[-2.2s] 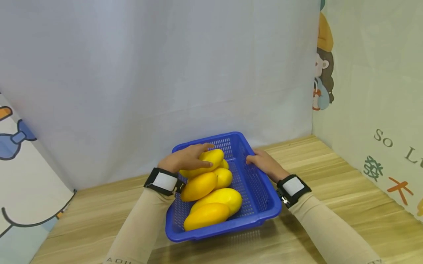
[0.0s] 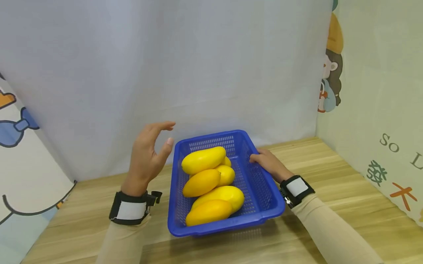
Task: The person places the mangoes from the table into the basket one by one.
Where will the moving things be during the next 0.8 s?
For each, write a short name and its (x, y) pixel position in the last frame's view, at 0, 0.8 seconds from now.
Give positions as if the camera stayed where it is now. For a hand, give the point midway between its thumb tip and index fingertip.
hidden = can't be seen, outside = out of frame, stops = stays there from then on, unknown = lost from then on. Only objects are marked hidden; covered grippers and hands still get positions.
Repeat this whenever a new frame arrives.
left hand: (173, 133) (162, 146)

